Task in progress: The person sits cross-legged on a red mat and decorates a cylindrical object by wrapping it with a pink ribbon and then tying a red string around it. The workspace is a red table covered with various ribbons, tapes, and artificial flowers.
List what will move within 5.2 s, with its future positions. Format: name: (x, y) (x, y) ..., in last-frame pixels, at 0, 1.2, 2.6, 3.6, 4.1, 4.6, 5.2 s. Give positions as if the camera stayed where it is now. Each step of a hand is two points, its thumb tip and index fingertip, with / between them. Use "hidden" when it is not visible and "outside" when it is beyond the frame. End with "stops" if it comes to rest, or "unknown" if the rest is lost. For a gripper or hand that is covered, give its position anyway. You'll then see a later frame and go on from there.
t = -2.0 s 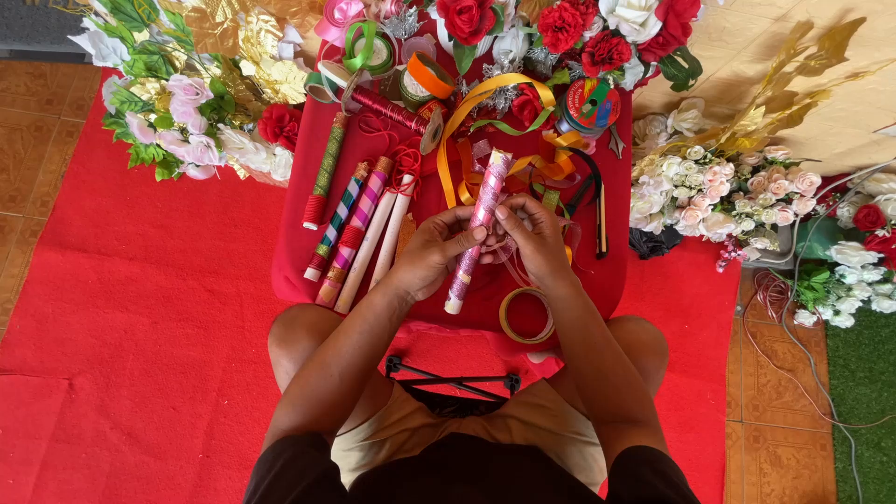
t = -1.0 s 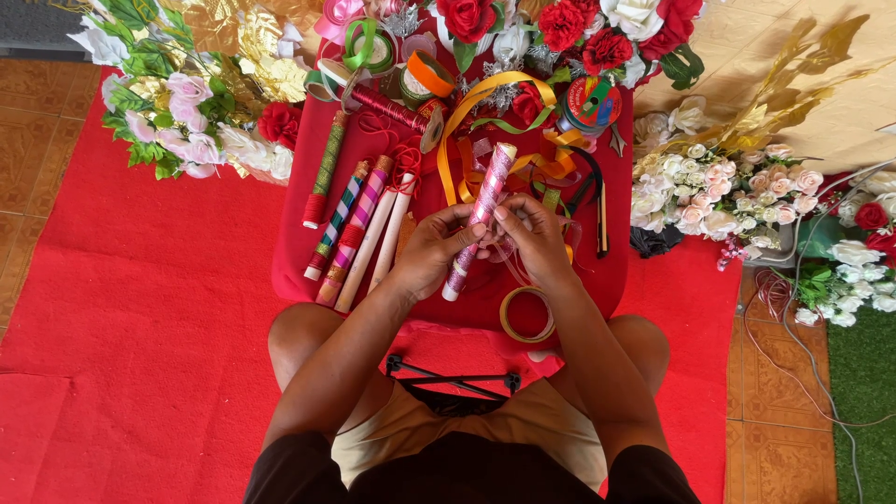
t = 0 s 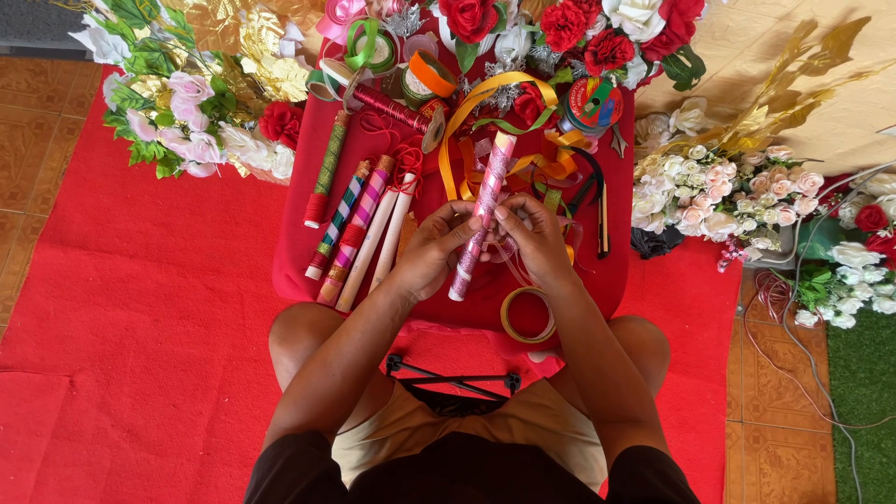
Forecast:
pink ribbon-wrapped tube: (482, 216) (481, 208) (481, 201) (486, 195) (487, 190) (484, 185) (481, 184)

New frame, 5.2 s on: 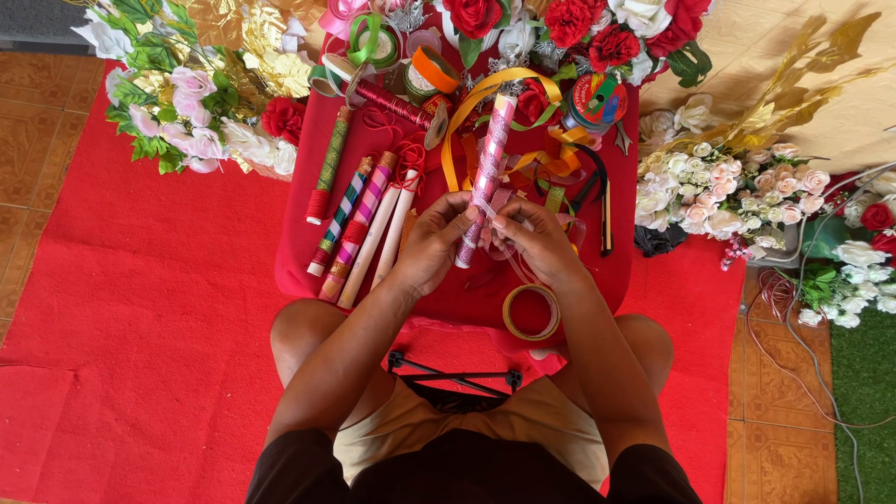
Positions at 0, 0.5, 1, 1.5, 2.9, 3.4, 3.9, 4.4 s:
pink ribbon-wrapped tube: (484, 181) (492, 187) (517, 292) (532, 396) (438, 384) (427, 373) (427, 390) (429, 395)
left hand: (476, 210)/(480, 198) (482, 214)/(491, 203) (492, 335)/(508, 317) (498, 458)/(517, 433) (467, 410)/(460, 381) (447, 403)/(442, 372) (455, 422)/(444, 380) (456, 413)/(448, 372)
right hand: (497, 219)/(496, 225) (493, 221)/(491, 222) (504, 321)/(510, 314) (516, 407)/(526, 398) (476, 444)/(493, 400) (507, 415)/(476, 400) (489, 446)/(479, 414) (476, 460)/(482, 426)

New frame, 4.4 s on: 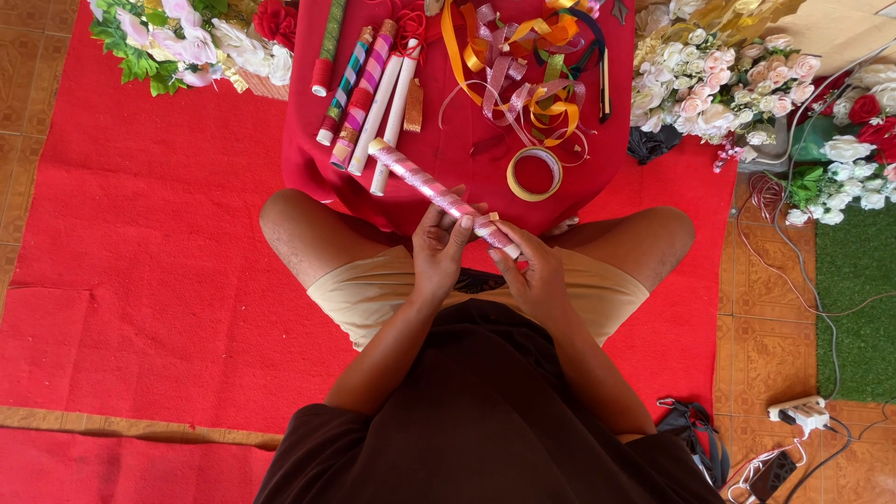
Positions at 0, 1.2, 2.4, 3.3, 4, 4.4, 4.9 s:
pink ribbon-wrapped tube: (445, 199) (447, 209) (442, 232) (441, 224) (449, 222) (459, 173) (510, 154)
left hand: (470, 216)/(461, 186) (482, 235)/(472, 196) (488, 252)/(487, 224) (484, 246)/(481, 218) (486, 241)/(485, 216) (483, 194)/(480, 177) (483, 165)/(509, 177)
right hand: (492, 249)/(496, 220) (502, 224)/(505, 225) (505, 236)/(508, 235) (494, 250)/(500, 226) (491, 245)/(500, 225) (500, 246)/(516, 206) (534, 238)/(522, 221)

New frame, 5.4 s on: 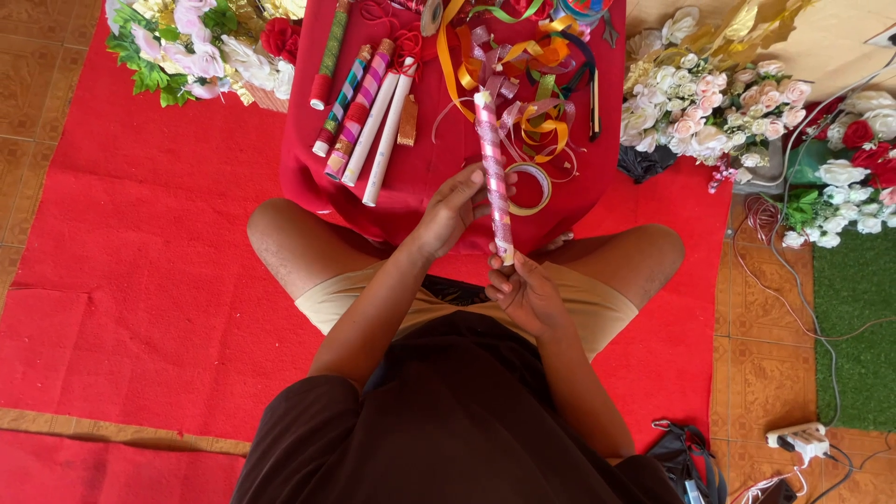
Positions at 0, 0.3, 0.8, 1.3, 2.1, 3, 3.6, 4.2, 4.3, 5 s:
pink ribbon-wrapped tube: (494, 178) (488, 172) (456, 149) (457, 117) (412, 22) (406, 10) outside (425, 3) outside outside
loose pink glitter ribbon: (515, 101) (515, 101) (515, 101) (515, 101) (515, 101) (493, 82) (507, 68) (520, 79) (529, 76) (517, 61)
left hand: (481, 171)/(504, 160) (486, 174)/(489, 161) (459, 144)/(454, 137) (462, 111)/(448, 105) (417, 11)/(405, 18) outside/(408, 6) outside outside outside outside
right hand: (516, 257)/(490, 246) (520, 247)/(488, 245) (513, 243)/(502, 233) (489, 196)/(493, 182) (492, 113)/(488, 107) (513, 55)/(516, 43) (526, 42)/(524, 27) (565, 36)/(570, 33) (583, 26)/(589, 21) (529, 51)/(523, 42)

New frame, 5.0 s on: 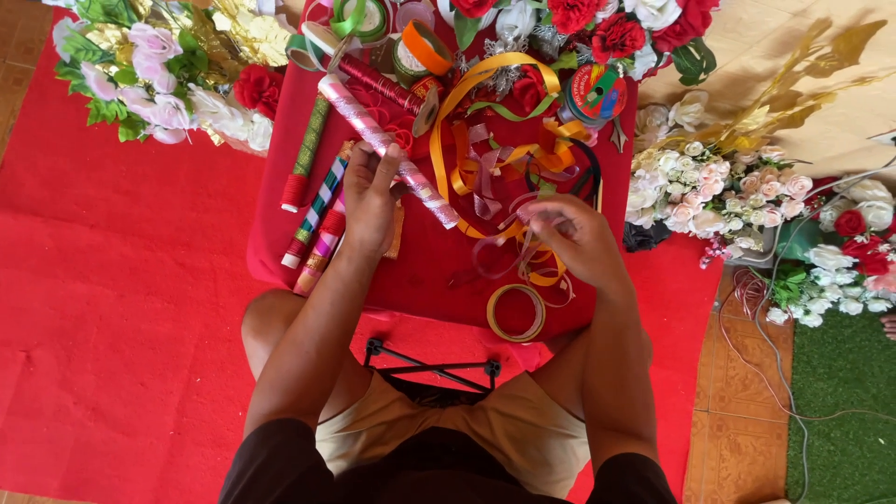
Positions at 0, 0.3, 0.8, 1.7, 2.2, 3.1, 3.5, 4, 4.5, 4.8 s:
pink ribbon-wrapped tube: (388, 153) (385, 147) (383, 148) (396, 153) (398, 154) (394, 151) (400, 154) (426, 163) stops
loose pink glitter ribbon: (518, 224) (531, 214) (535, 212) (520, 232) (492, 193) stops
left hand: (396, 146)/(392, 146) (389, 141)/(387, 143) (388, 142)/(387, 138) (400, 148)/(399, 148) (402, 149)/(402, 149) (398, 146)/(395, 149) (405, 149)/(406, 143) (426, 165)/(432, 137) (421, 163)/(429, 137) (427, 166)/(436, 141)
right hand: (532, 224)/(526, 208) (557, 200)/(558, 188) (567, 243)/(570, 200) (555, 243)/(572, 225) (534, 209)/(539, 156) (587, 222)/(585, 210) (572, 206)/(569, 189) (495, 230)/(466, 224) (487, 232)/(451, 234) (481, 237)/(453, 237)

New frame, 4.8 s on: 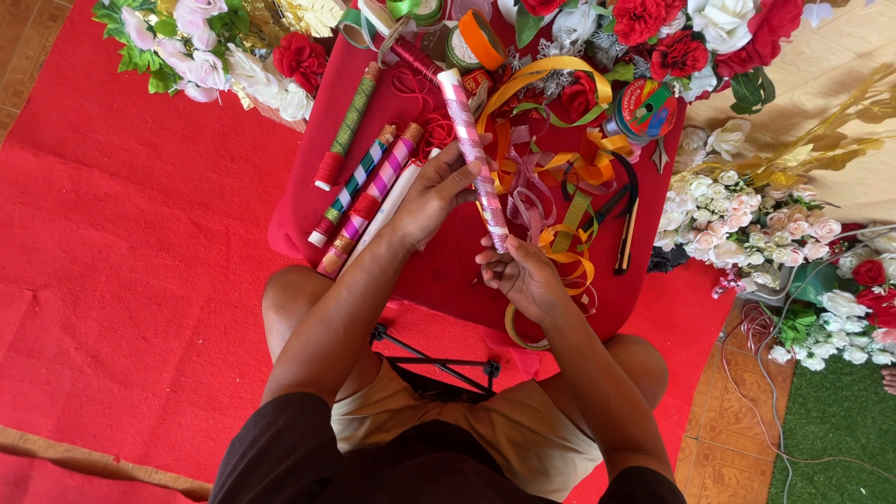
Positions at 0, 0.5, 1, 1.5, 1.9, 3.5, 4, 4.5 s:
pink ribbon-wrapped tube: (476, 161) (473, 164) (449, 147) (409, 132) (415, 135) (485, 185) (484, 201) (486, 181)
loose pink glitter ribbon: (528, 192) (528, 192) (528, 192) (537, 207) (536, 207) (577, 218) stops
left hand: (479, 165)/(490, 140) (479, 162)/(484, 145) (454, 145)/(458, 133) (418, 126)/(419, 116) (424, 131)/(425, 119) (477, 160)/(474, 147) (465, 174)/(456, 175) (483, 160)/(482, 153)
right hand: (514, 242)/(485, 238) (510, 240)/(479, 242) (513, 248)/(502, 222) (569, 191)/(575, 170) (563, 205)/(568, 190) (572, 374)/(574, 370) unknown

